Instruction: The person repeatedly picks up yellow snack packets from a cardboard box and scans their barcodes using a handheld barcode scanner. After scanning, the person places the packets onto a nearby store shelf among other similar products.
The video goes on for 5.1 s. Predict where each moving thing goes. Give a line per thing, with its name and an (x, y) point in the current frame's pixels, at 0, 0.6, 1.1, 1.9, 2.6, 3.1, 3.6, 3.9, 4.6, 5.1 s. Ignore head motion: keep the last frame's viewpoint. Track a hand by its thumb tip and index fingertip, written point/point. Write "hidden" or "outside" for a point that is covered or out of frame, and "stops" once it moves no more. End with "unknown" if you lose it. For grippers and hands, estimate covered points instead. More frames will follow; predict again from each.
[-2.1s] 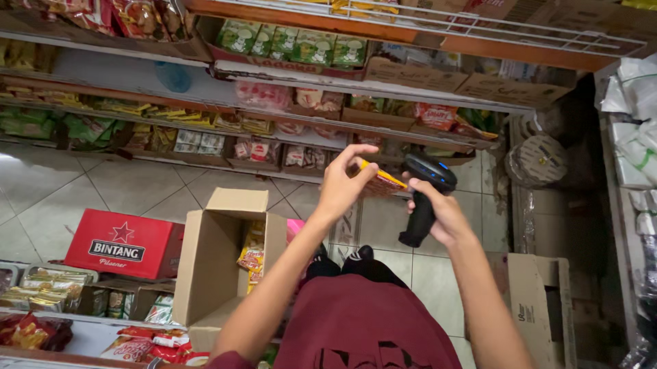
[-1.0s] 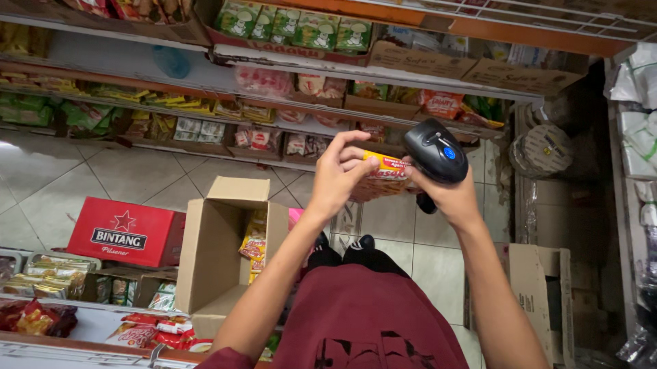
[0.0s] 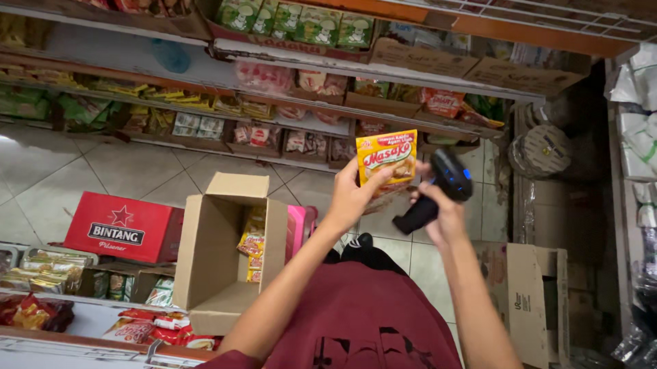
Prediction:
black handheld barcode scanner: (441, 187) (432, 196) (451, 189) (393, 244) (420, 174) (359, 126) (266, 32) (264, 50) (280, 77) (260, 64)
yellow Masako sachet strip: (387, 161) (370, 175) (396, 199) (390, 181) (377, 202) (304, 156) (201, 44) outside outside outside
left hand: (387, 171)/(385, 157) (328, 157)/(342, 140) (375, 222)/(378, 184) (375, 170)/(384, 162) (372, 178)/(367, 160) (287, 156)/(263, 114) (189, 63)/(189, 27) outside outside outside
right hand: (422, 188)/(426, 168) (417, 214)/(396, 192) (432, 194)/(423, 173) (420, 202)/(396, 195) (390, 185)/(375, 174) (314, 135)/(307, 125) (239, 35)/(232, 30) (246, 42)/(241, 48) (265, 79)/(269, 75) (244, 73)/(248, 65)

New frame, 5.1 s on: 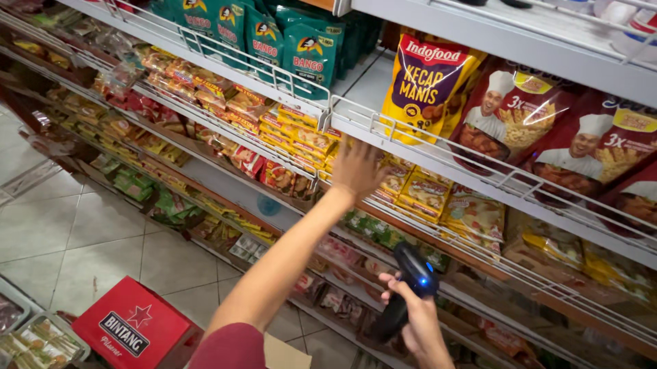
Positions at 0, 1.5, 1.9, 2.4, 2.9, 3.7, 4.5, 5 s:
black handheld barcode scanner: (408, 285) outside outside outside outside outside (310, 345) (357, 329)
left hand: (388, 168)/(377, 143) outside outside outside outside (215, 364)/(220, 355) outside (222, 359)/(215, 354)
right hand: (393, 283)/(395, 276) outside outside outside outside (316, 352)/(288, 366) (317, 321)/(305, 344) (368, 310)/(350, 307)

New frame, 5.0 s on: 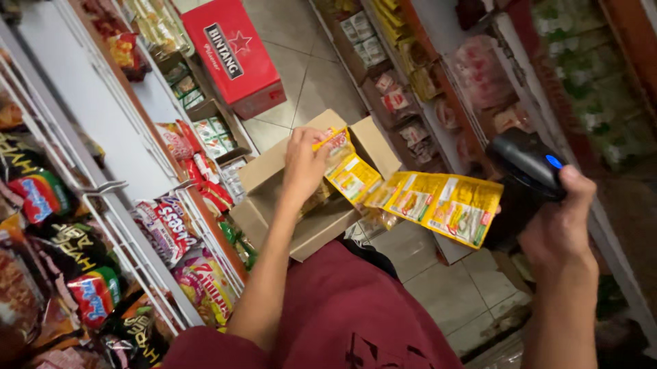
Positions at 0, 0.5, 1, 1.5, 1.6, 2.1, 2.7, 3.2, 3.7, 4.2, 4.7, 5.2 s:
black handheld barcode scanner: (524, 179) (643, 221) (612, 239) (621, 333) (615, 355) outside (459, 334) (445, 317) (455, 324) outside outside outside
yellow Masako sachet strip: (395, 193) (428, 221) (437, 229) (514, 241) (527, 253) (557, 298) (595, 312) outside (644, 358) (566, 354) (545, 345) (546, 341)
left hand: (328, 144)/(321, 137) (329, 143)/(326, 126) (355, 160)/(353, 148) (519, 177)/(528, 137) (558, 236)/(589, 149) outside (621, 313)/(615, 296) outside outside/(647, 345) (577, 356)/(561, 339) (560, 352)/(546, 333) (563, 343)/(548, 331)
right hand: (571, 169)/(518, 150) outside/(636, 202) outside/(593, 219) outside/(607, 304) outside/(605, 330) outside (494, 343)/(460, 316) (481, 318)/(445, 298) (489, 328)/(454, 307) outside outside outside

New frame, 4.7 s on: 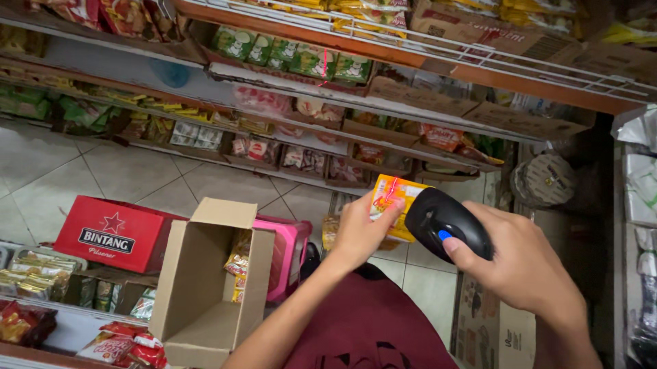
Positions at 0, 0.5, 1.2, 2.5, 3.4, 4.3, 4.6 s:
black handheld barcode scanner: (448, 225) (445, 213) (470, 190) (445, 223) (428, 243) (425, 240) (443, 224)
yellow Masako sachet strip: (396, 208) (393, 205) (407, 190) (397, 206) (392, 220) (391, 209) (392, 216)
left hand: (400, 203)/(395, 198) (391, 197)/(397, 196) (393, 214)/(389, 193) (394, 228)/(387, 184) (385, 220)/(382, 205) (382, 217)/(383, 199) (390, 236)/(388, 212)
right hand: (441, 241)/(456, 221) (467, 215)/(442, 199) (504, 166)/(453, 173) (471, 195)/(428, 209) (424, 261)/(434, 241) (441, 227)/(415, 232) (475, 197)/(422, 204)

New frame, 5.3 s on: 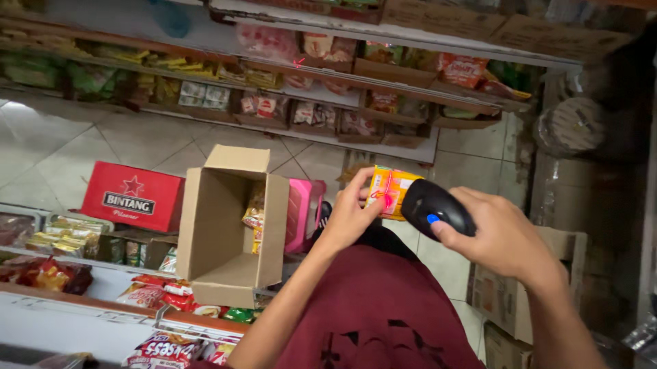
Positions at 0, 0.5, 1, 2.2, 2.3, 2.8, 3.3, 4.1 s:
black handheld barcode scanner: (436, 211) (431, 207) (447, 187) (419, 199) (422, 197) (446, 192) (437, 203) (441, 196)
yellow Masako sachet strip: (391, 193) (390, 187) (397, 183) (385, 180) (386, 178) (393, 183) (389, 193) (389, 175)
left hand: (390, 199)/(383, 171) (390, 204)/(381, 168) (385, 185)/(384, 176) (384, 185)/(381, 165) (384, 185)/(382, 165) (392, 203)/(392, 175) (387, 194)/(386, 179) (388, 197)/(390, 167)
right hand: (431, 229)/(444, 208) (443, 199)/(427, 212) (483, 158)/(432, 168) (418, 216)/(431, 205) (424, 209)/(429, 194) (479, 163)/(428, 174) (439, 214)/(449, 206) (465, 176)/(423, 191)

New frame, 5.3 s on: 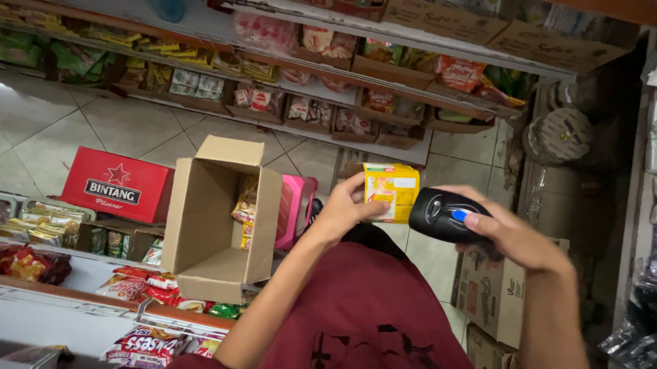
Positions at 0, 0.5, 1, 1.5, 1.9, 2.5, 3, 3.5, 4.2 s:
black handheld barcode scanner: (450, 218) (462, 197) (447, 209) (435, 206) (457, 197) (436, 219) (425, 215) (435, 197) (431, 221)
yellow Masako sachet strip: (391, 193) (403, 199) (392, 200) (391, 185) (399, 196) (390, 201) (386, 190) (386, 188) (382, 200)
left hand: (388, 206)/(389, 175) (391, 201)/(392, 190) (387, 200)/(383, 183) (385, 204)/(384, 175) (387, 203)/(388, 187) (385, 204)/(388, 186) (382, 201)/(384, 180) (382, 195)/(384, 179) (377, 198)/(375, 189)
right hand: (463, 217)/(440, 204) (499, 171)/(442, 179) (448, 221)/(454, 214) (443, 218)/(434, 203) (492, 168)/(435, 178) (435, 239)/(443, 221) (426, 236)/(425, 211) (466, 173)/(418, 180) (427, 241)/(436, 220)

